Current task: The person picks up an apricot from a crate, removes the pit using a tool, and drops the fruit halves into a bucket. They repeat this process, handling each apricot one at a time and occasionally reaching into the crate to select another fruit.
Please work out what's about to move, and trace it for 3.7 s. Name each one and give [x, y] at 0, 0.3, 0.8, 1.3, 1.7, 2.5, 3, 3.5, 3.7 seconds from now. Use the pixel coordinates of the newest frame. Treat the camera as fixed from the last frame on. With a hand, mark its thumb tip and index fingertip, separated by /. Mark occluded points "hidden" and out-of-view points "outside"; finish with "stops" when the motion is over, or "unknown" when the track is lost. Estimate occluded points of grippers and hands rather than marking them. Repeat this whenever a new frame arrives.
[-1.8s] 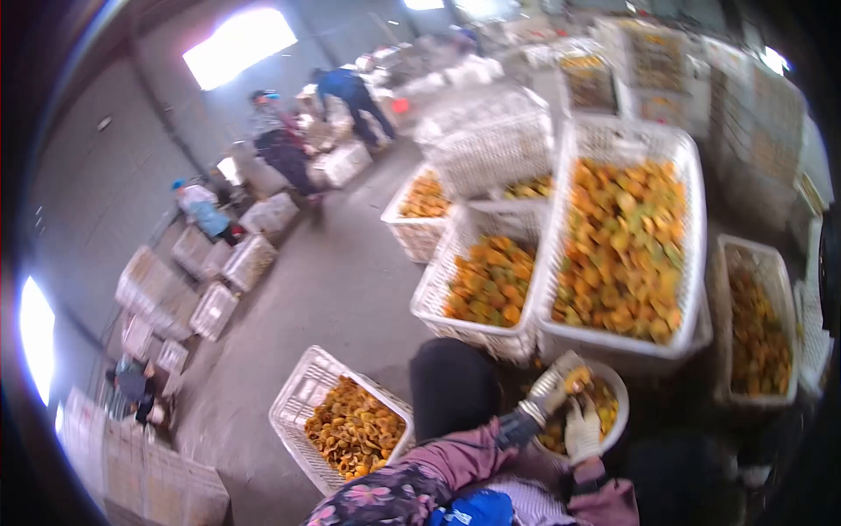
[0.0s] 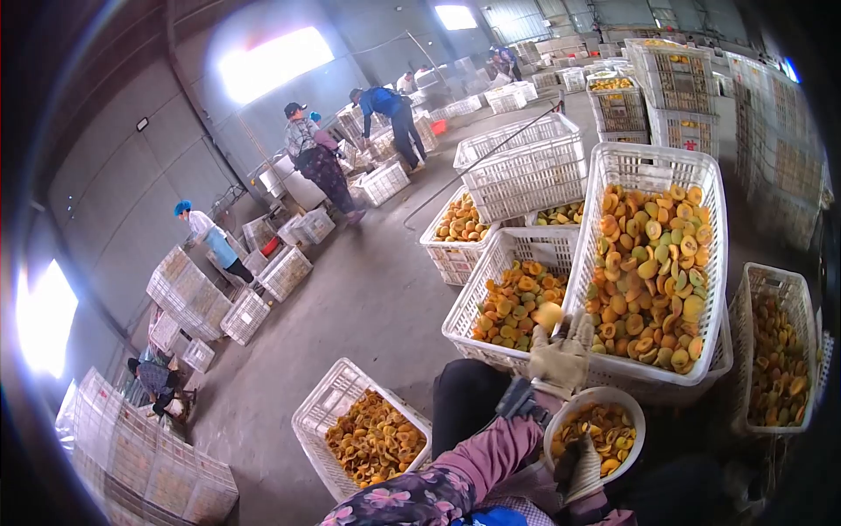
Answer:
metal pitting tool: [574, 441] [588, 427] [588, 434] [598, 428] [597, 424] [595, 425] [583, 426] [599, 427] [598, 424]
apricot half: hidden hidden hidden [622, 374] [597, 410] [528, 305] hidden hidden hidden
left hand: [564, 317]/[589, 311] [621, 355]/[622, 343] [614, 358]/[612, 353] [628, 373]/[633, 362] [600, 380]/[610, 397] [578, 304]/[596, 300] [608, 350]/[608, 343] [599, 394]/[613, 399] [598, 389]/[607, 405]
right hand: [585, 433]/[573, 448] [594, 421]/[581, 438] [593, 426]/[582, 441] [597, 426]/[597, 416] [591, 427]/[600, 418] [599, 425]/[584, 441] [589, 422]/[580, 437] [586, 432]/[592, 420] [590, 429]/[595, 425]

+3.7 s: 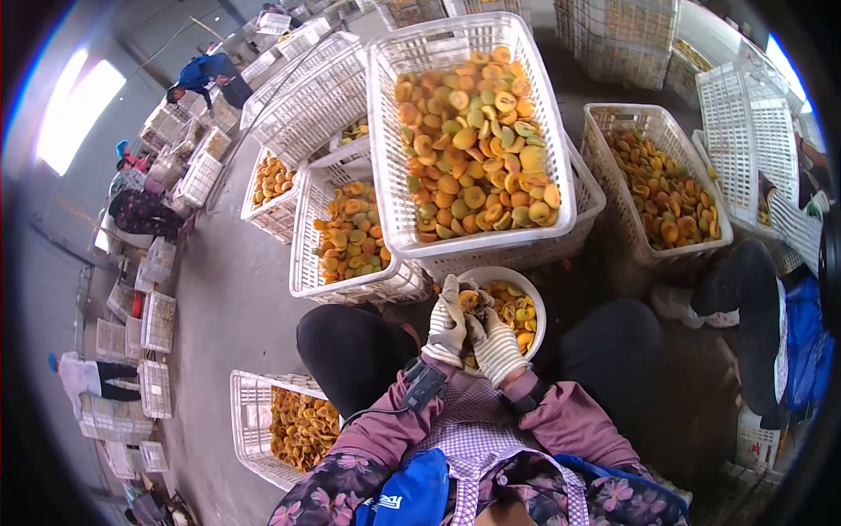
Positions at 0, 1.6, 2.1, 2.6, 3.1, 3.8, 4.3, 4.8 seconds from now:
white plastic crate of apricot halves: [470, 139] [470, 139] [470, 139] [470, 139] [470, 139] [470, 139] [473, 137] [490, 126]
metal pitting tool: [480, 313] [475, 308] [476, 306] [482, 313] [474, 319] [474, 326] [451, 199] [456, 208]
left hand: [453, 280]/[475, 290] [483, 200]/[483, 192] [487, 197]/[490, 189] [453, 284]/[474, 281] [454, 290]/[470, 285] [324, 243]/[349, 218] [410, 58]/[408, 50] [441, 22]/[438, 22]
right hand: [472, 322]/[477, 314] [475, 308]/[469, 327] [481, 303]/[477, 323] [471, 320]/[477, 302] [467, 321]/[473, 312] [470, 327]/[470, 337] [459, 207]/[470, 201] [478, 221]/[486, 209]

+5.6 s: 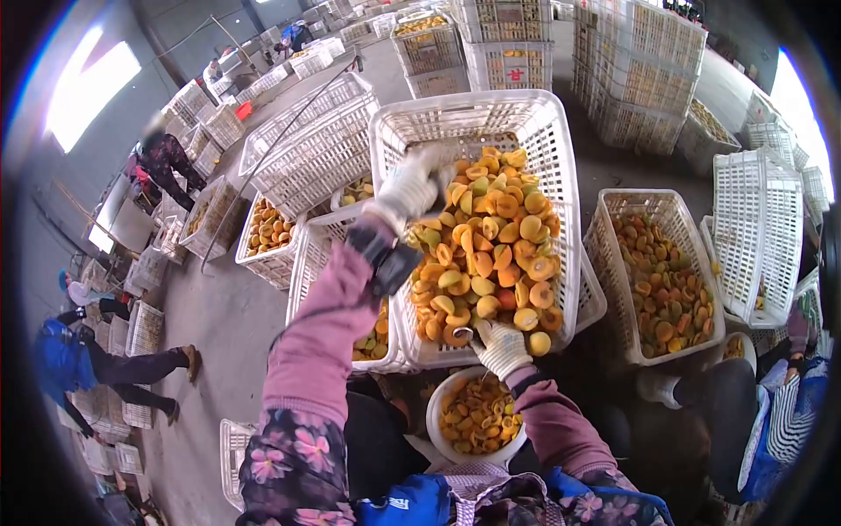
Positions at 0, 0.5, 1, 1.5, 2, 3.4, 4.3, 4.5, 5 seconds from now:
white plastic crate of apricot halves: [480, 230] [481, 234] [486, 234] [460, 247] [480, 226] [481, 240] stops
metal pitting tool: [464, 334] [619, 312] hidden hidden hidden [495, 433] [468, 421] [468, 421] [460, 436]
apricot half: hidden hidden hidden hidden hidden [472, 432] [464, 415] [466, 415] [468, 437]
left hand: [447, 173]/[450, 166] [455, 355]/[451, 334] [466, 360]/[460, 357] [460, 350]/[453, 345] [471, 357]/[460, 353] [457, 419]/[471, 413] [452, 390]/[469, 399] [454, 389]/[467, 402] [471, 408]/[475, 423]
right hand: [472, 338]/[482, 331] [595, 312]/[596, 317] [561, 366]/[565, 367] [536, 358]/[545, 345] [527, 359]/[537, 351] [482, 443]/[494, 427] [468, 430]/[481, 422] [465, 433]/[479, 420] [450, 445]/[454, 438]

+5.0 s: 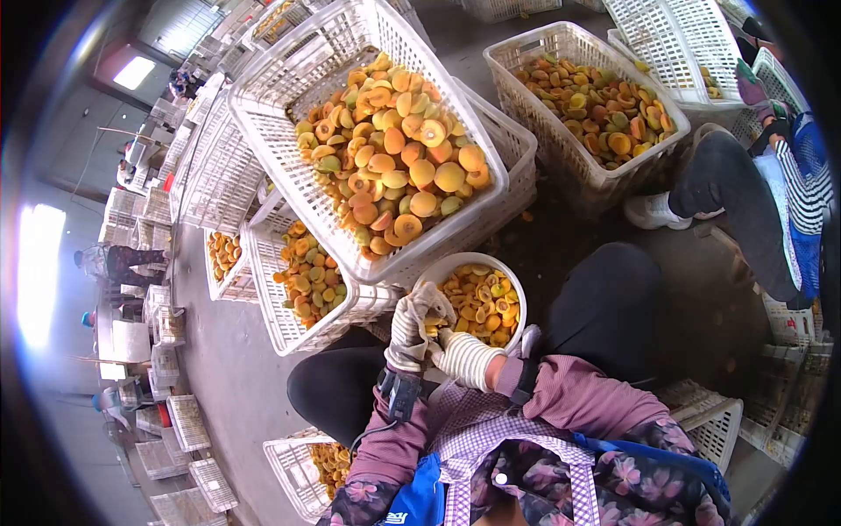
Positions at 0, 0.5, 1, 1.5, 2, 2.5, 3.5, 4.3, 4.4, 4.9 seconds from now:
metal pitting tool: [438, 334] [441, 318] [442, 313] [435, 326] [431, 318] [455, 317] [439, 315] [443, 348] [426, 355] [435, 316]
apricot half: hidden hidden [429, 291] [425, 309] hidden hidden hidden hidden hidden hidden
apricot half: hidden hidden hidden hidden hidden hidden [425, 303] [444, 324] [405, 306] hidden
left hand: [415, 290]/[434, 306] [409, 227]/[405, 207] [401, 273]/[420, 282] [401, 283]/[417, 297] [367, 238]/[366, 229] [400, 240]/[393, 226] [414, 300]/[416, 286] [438, 304]/[447, 301] [378, 302]/[389, 283] [395, 239]/[380, 228]
right hand: [428, 346]/[436, 339] [445, 308]/[439, 319] [437, 314]/[449, 297] [431, 328]/[441, 314] [436, 315]/[433, 339] [456, 298]/[448, 313] [432, 321]/[445, 304] [438, 344]/[434, 349] [426, 346]/[427, 362] [441, 309]/[443, 332]

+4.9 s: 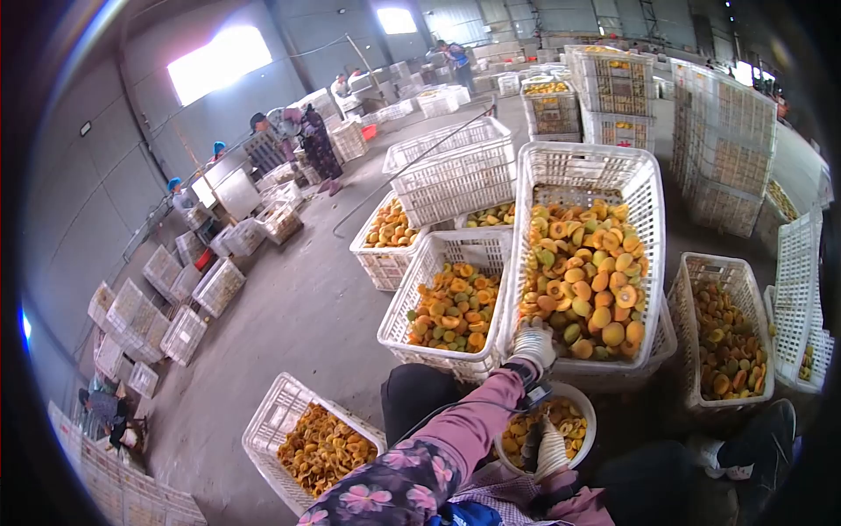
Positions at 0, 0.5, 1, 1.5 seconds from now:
metal pitting tool: [540, 416] [562, 411] [545, 417] [537, 417]
apricot half: hidden [565, 393] [551, 401] [497, 327]
left hand: [552, 345]/[546, 330] [556, 396]/[563, 378] [546, 385]/[557, 391] [494, 331]/[511, 324]
right hand: [547, 414]/[535, 429] [554, 416]/[557, 404] [544, 419]/[552, 413] [538, 422]/[526, 436]

